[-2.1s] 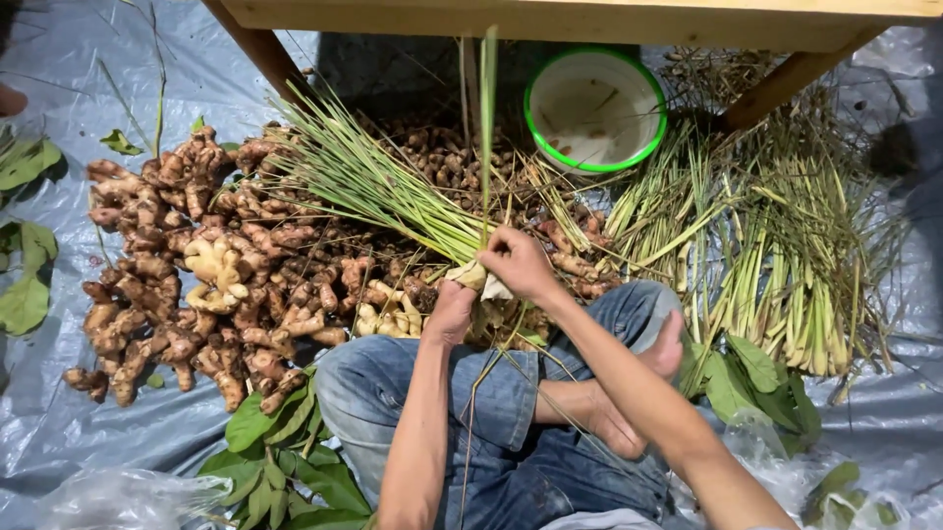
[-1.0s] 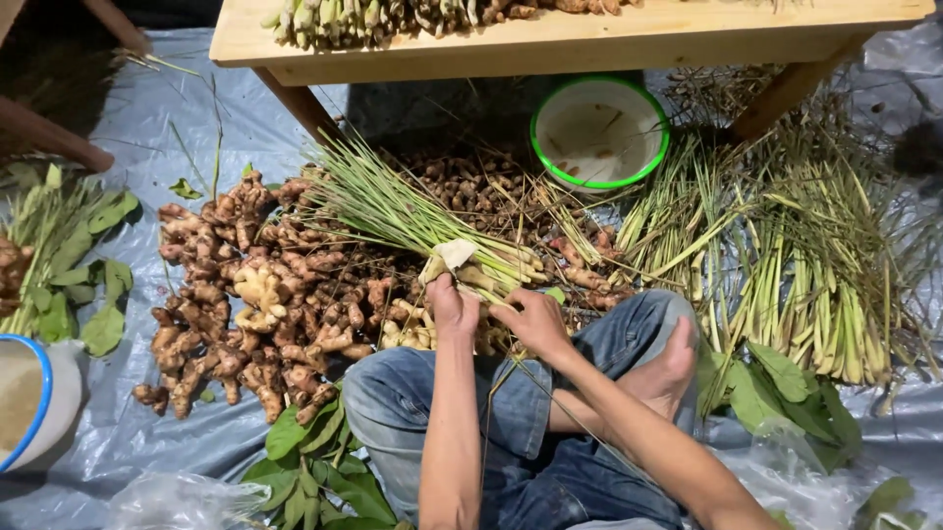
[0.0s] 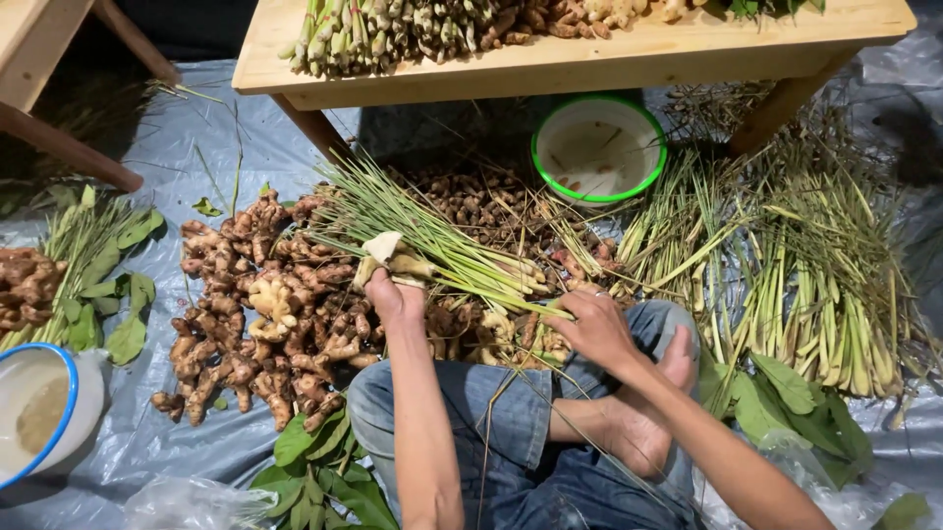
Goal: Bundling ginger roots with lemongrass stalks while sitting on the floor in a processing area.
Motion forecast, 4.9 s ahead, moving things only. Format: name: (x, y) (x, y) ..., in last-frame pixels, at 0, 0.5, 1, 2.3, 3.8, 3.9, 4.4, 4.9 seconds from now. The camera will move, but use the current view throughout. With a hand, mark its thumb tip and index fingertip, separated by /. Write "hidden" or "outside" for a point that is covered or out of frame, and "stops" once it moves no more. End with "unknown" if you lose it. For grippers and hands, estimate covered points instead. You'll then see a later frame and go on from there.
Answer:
cream wiping cloth: (386, 255) (366, 262) (324, 259) (448, 258) (438, 285) (439, 283) (444, 284) (465, 282)
lemongrass stalk: (449, 281) (482, 283) (563, 189) outside hidden hidden hidden hidden
left hand: (385, 254)/(375, 254) (360, 262)/(353, 249) (326, 270)/(326, 249) (437, 262)/(451, 252) (422, 284)/(436, 279) (421, 284)/(436, 279) (428, 281)/(440, 276) (444, 277)/(459, 275)
right hand: (548, 320)/(556, 314) (597, 300)/(601, 294) (710, 215)/(706, 204) outside (536, 268)/(538, 269) (528, 265)/(528, 266) (515, 272)/(515, 267) (511, 276)/(514, 270)

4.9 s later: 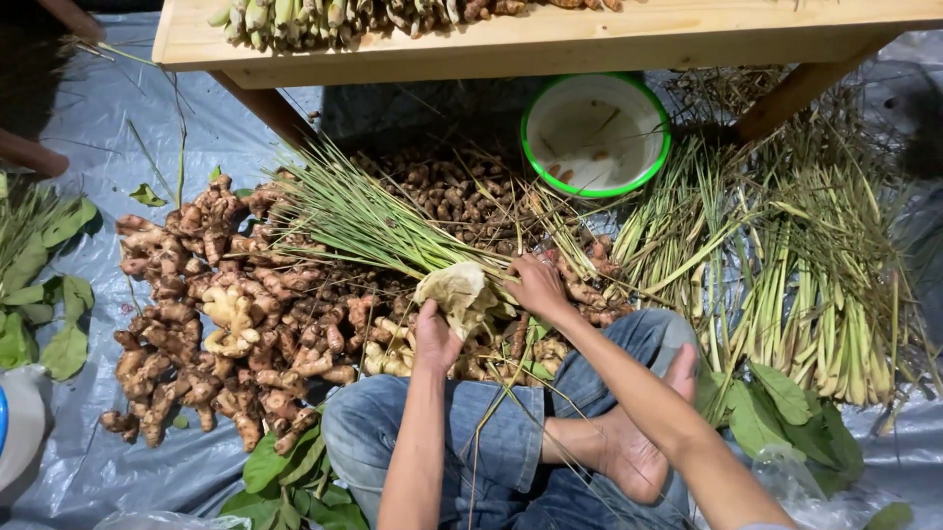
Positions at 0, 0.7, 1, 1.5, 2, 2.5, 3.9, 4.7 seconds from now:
cream wiping cloth: (458, 293) (459, 286) (464, 283) (500, 296) (528, 330) (537, 337) (551, 332) (507, 303)
lemongrass stalk: (420, 236) (474, 238) (561, 204) (437, 251) (504, 228) (591, 196) (565, 203) (452, 271)
left hand: (435, 290)/(451, 285) (443, 288)/(465, 282) (453, 290)/(475, 279) (495, 306)/(504, 302) (541, 339)/(538, 317) (544, 349)/(544, 335) (560, 346)/(567, 339) (503, 315)/(503, 297)
right hand: (507, 284)/(511, 277) (588, 253)/(585, 249) (736, 253)/(730, 234) (538, 317)/(538, 306) (554, 309)/(558, 293) (565, 285)/(564, 285) (550, 298)/(573, 311) (547, 328)/(551, 323)

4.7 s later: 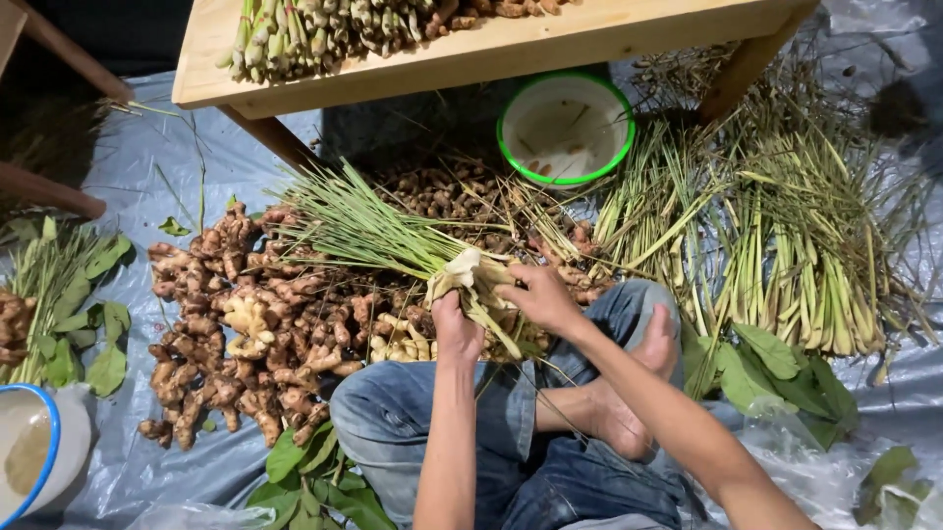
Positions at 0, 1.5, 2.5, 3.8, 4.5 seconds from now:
cream wiping cloth: (467, 278) (359, 262) (337, 246) (390, 276) (373, 285)
lemongrass stalk: (413, 250) (428, 278) outside hidden hidden
left hand: (464, 288)/(464, 273) (362, 258)/(349, 249) (308, 250)/(321, 220) (370, 282)/(384, 265) (347, 286)/(362, 266)
right hand: (498, 293)/(502, 289) (545, 313)/(544, 316) (584, 62)/(568, 75) outside (483, 284)/(485, 282)

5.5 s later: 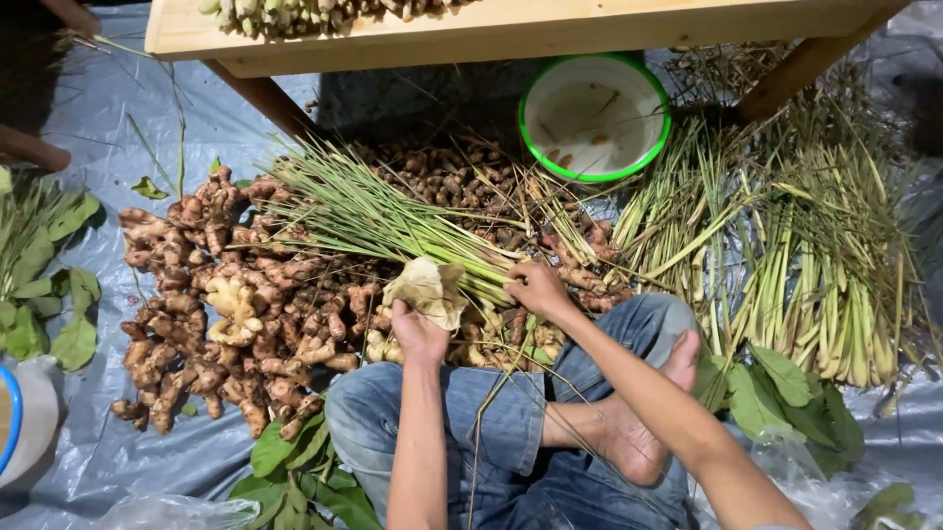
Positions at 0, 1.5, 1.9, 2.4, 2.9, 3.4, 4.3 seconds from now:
cream wiping cloth: (427, 290) (447, 283) (430, 288) (467, 291) (403, 260) (477, 279) (505, 312)
lemongrass stalk: (420, 246) (413, 259) (411, 273) (400, 252) (423, 267) (415, 245) (603, 157)
left hand: (400, 291)/(421, 274) (439, 290)/(442, 280) (446, 279)/(439, 270) (479, 297)/(476, 293) (403, 258)/(399, 251) (479, 287)/(474, 283) (526, 334)/(519, 298)
right hand: (506, 290)/(505, 281) (503, 317)/(505, 311) (509, 330)/(510, 322) (492, 314)/(493, 309) (528, 314)/(528, 305) (508, 305)/(509, 294) (554, 231)/(544, 221)

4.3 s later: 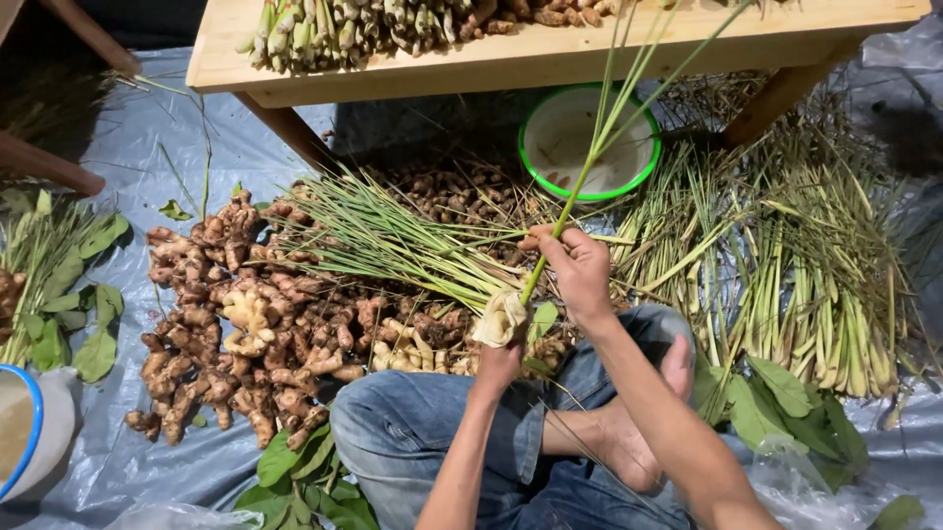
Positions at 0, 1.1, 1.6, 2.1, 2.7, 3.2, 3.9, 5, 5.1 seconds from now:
cream wiping cloth: (501, 318) (424, 290) (351, 291) (273, 317) (434, 282) (439, 268) (414, 247) (420, 269) (418, 271)
lemongrass stalk: (586, 169) (395, 280) (384, 300) (393, 304) (413, 264) (452, 277) (433, 188) outside outside
left hand: (521, 339)/(514, 305) (432, 276)/(431, 266) (354, 283)/(341, 272) (276, 308)/(262, 302) (438, 276)/(432, 268) (447, 270)/(437, 257) (415, 251)/(422, 231) (416, 277)/(426, 271) (410, 278)/(423, 268)
right hand: (540, 234)/(531, 226) (492, 314)/(486, 310) (484, 319)/(482, 317) (517, 295)/(513, 293) (516, 287)/(509, 287) (563, 321)/(553, 299) (531, 287)/(520, 276) outside outside

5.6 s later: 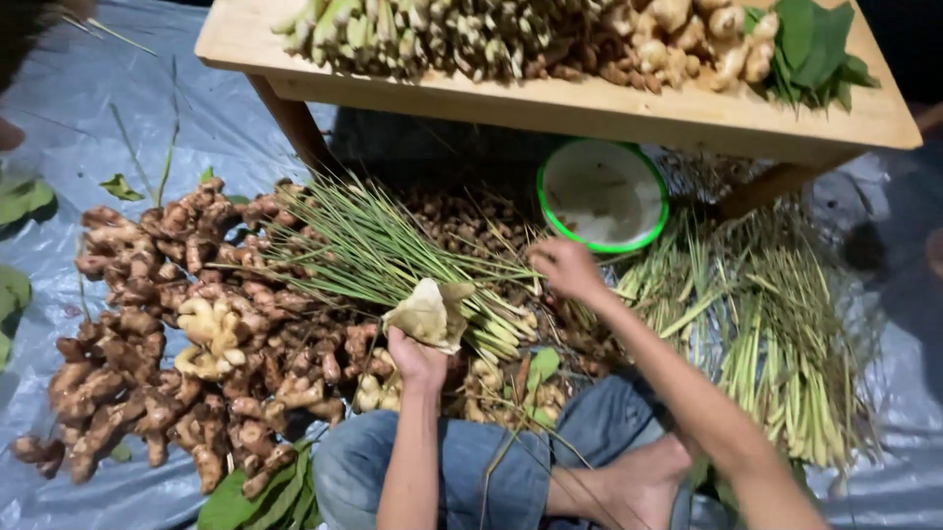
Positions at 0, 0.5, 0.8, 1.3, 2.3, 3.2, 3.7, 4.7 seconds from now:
cream wiping cloth: (429, 314) (423, 319) (425, 325) (494, 344) (496, 332) (493, 328) (501, 331) (440, 305)
lemongrass stalk: hidden hidden (439, 271) (446, 285) (437, 276) (445, 299) (450, 296) (497, 326)
left hand: (396, 311)/(418, 294) (389, 323)/(404, 300) (391, 325)/(409, 306) (492, 332)/(492, 331) (487, 334)/(483, 328) (495, 339)/(487, 330) (501, 339)/(493, 323) (440, 304)/(429, 290)
right hand: (531, 257)/(529, 252) (531, 329)/(530, 328) (528, 329)/(530, 318) (540, 334)/(536, 322) (537, 323)/(528, 322) (543, 356)/(541, 345) (559, 372)/(558, 375) (615, 366)/(610, 380)

